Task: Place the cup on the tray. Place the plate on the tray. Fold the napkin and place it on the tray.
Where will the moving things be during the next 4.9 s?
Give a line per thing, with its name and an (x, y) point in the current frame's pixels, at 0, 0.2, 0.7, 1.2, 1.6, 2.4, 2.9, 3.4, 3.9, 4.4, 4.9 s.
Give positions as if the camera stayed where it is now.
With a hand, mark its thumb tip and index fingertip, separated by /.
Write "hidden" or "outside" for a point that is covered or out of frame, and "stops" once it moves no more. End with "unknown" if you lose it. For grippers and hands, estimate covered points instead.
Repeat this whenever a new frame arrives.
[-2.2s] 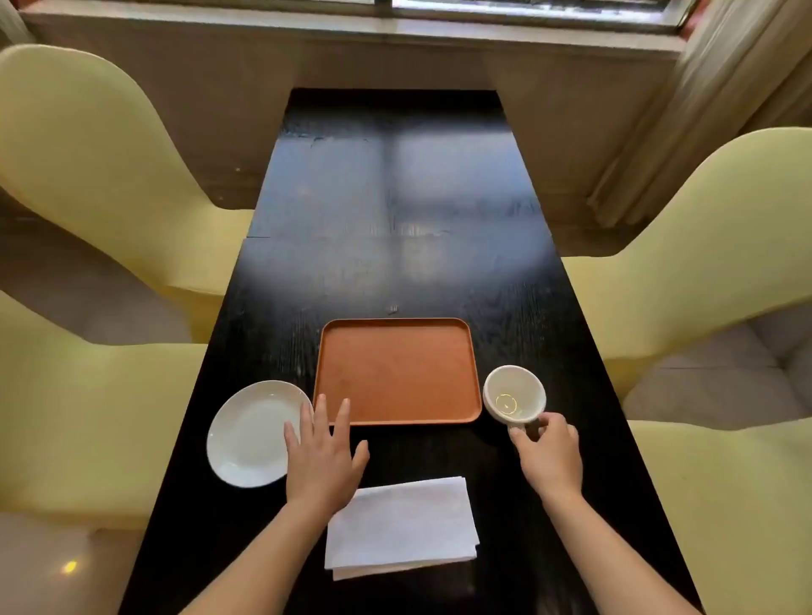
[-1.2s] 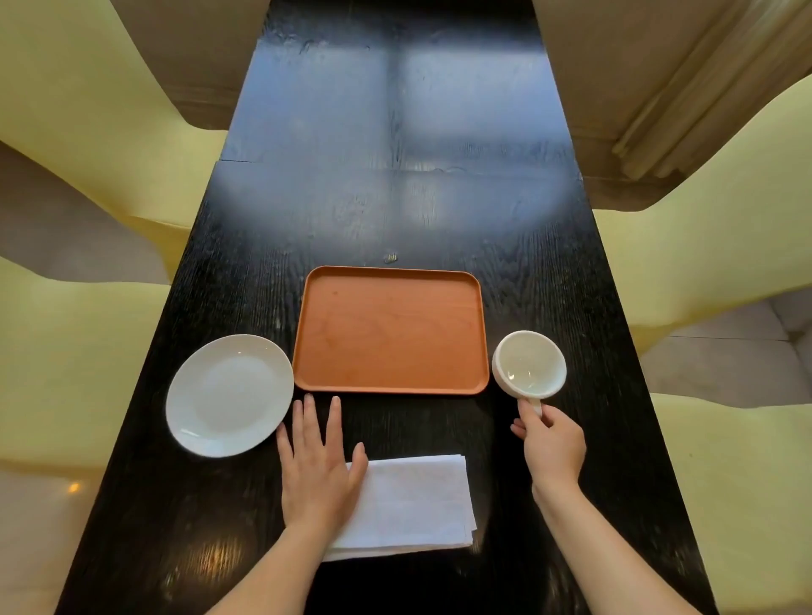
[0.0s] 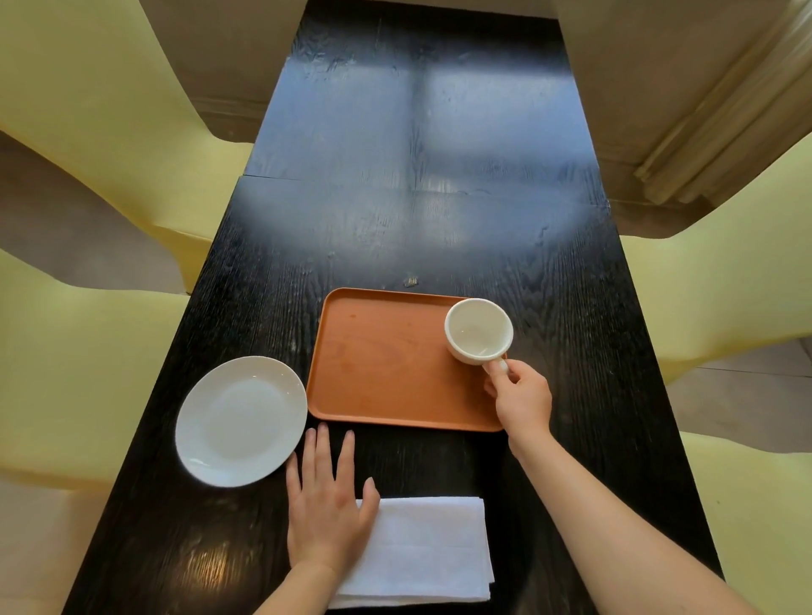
white plate: (241, 421) (241, 421) (241, 421) (241, 421) (238, 413) (360, 335) stops
white cloth napkin: (415, 550) (415, 550) (415, 550) (415, 550) (415, 550) (415, 550) (415, 550) (415, 550) (415, 550) (401, 535) (394, 532)
left hand: (366, 485)/(345, 441) (365, 484)/(344, 440) (350, 496)/(331, 450) (328, 533)/(313, 481) (330, 540)/(315, 486) (328, 543)/(314, 486) (328, 545)/(315, 486) (325, 541)/(313, 485) (334, 534)/(304, 505) (331, 563)/(318, 567) (332, 561)/(328, 549)
right hand: (494, 357)/(485, 374) (486, 363)/(490, 361) (378, 414)/(379, 410) (293, 420)/(299, 445) (298, 407)/(293, 415) (405, 359)/(404, 359) (393, 359)/(393, 373) (394, 372)/(399, 377) (444, 511)/(445, 504) (449, 544)/(443, 538) (416, 545)/(414, 510)

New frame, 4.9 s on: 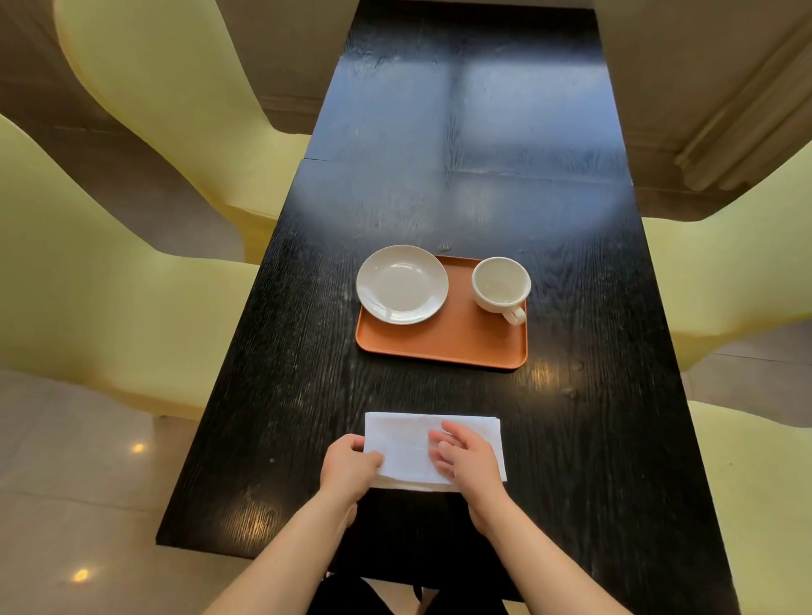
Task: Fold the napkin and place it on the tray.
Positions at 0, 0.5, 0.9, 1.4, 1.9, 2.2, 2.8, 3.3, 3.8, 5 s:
white cloth napkin: (425, 449) (423, 449) (454, 454) (468, 448) stops
left hand: (377, 454)/(374, 445) (386, 458)/(384, 434) (436, 451)/(433, 428) (478, 483)/(474, 447) (472, 480)/(464, 439) (473, 486)/(466, 446) (476, 491)/(470, 453) (475, 488)/(469, 450) (472, 488)/(470, 453) (481, 499)/(480, 458)
right hand: (443, 448)/(443, 426) (440, 449)/(441, 419) (452, 413)/(445, 416) (485, 421)/(476, 421) (502, 421)/(505, 411) (502, 420)/(507, 418) (511, 428)/(509, 429) (514, 426)/(508, 421) (508, 427)/(506, 428) (501, 477)/(498, 484)

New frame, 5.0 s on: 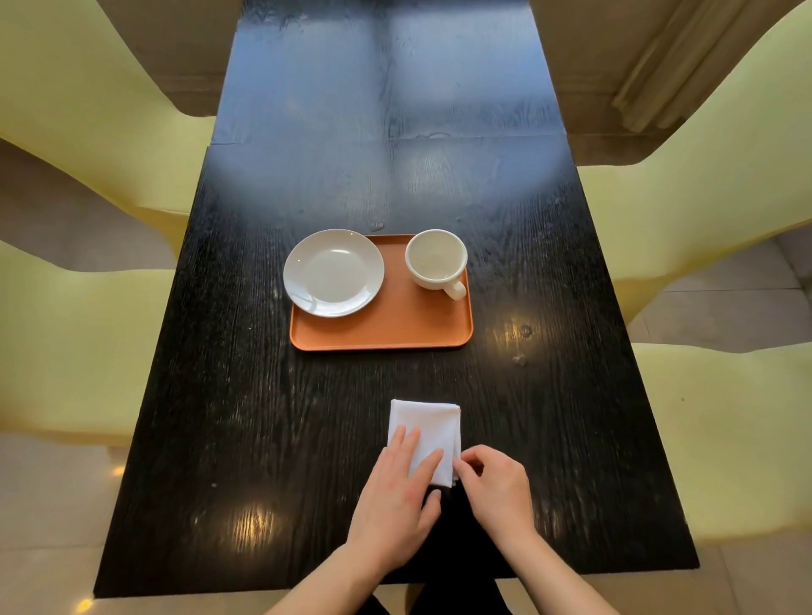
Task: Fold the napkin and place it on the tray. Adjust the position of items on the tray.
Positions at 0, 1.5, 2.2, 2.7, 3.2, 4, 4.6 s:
white cup: (435, 260) (435, 260) (435, 260) (435, 260) (436, 259) (442, 237) (443, 237)
white cloth napkin: (425, 440) (422, 369) (417, 335) (416, 342) stops
left hand: (436, 488)/(433, 444) (402, 395)/(396, 386) (384, 333)/(377, 324) (318, 334)/(290, 310) stops
right hand: (457, 459)/(455, 467) (443, 380)/(447, 378) (434, 343)/(448, 344) (458, 295)/(472, 288) (453, 280)/(459, 286) (445, 262)/(446, 273) (447, 260)/(451, 269)

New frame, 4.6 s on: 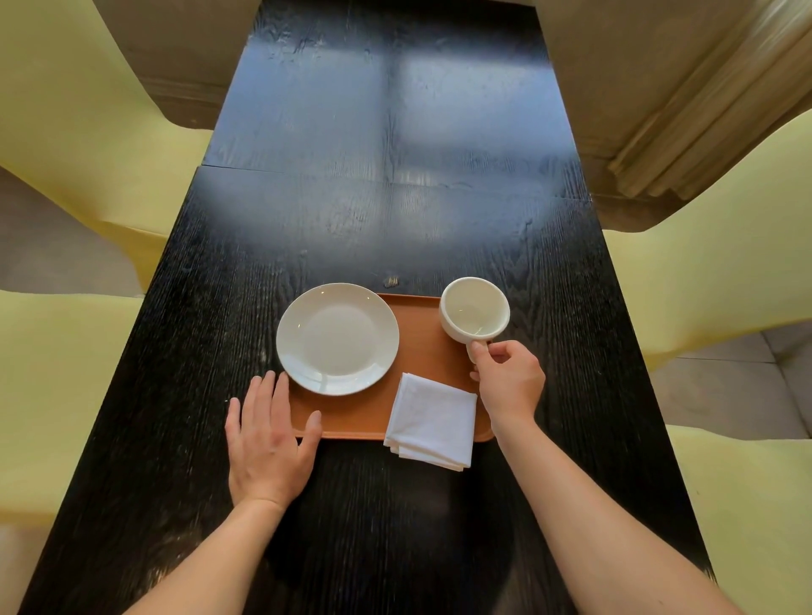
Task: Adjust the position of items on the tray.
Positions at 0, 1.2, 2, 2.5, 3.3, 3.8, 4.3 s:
right hand: (477, 338)/(482, 349) (392, 337)/(401, 329) (418, 341)/(406, 341) (414, 339)/(405, 337) (410, 342)/(408, 333) (429, 408)/(430, 387) (435, 467)/(429, 437)

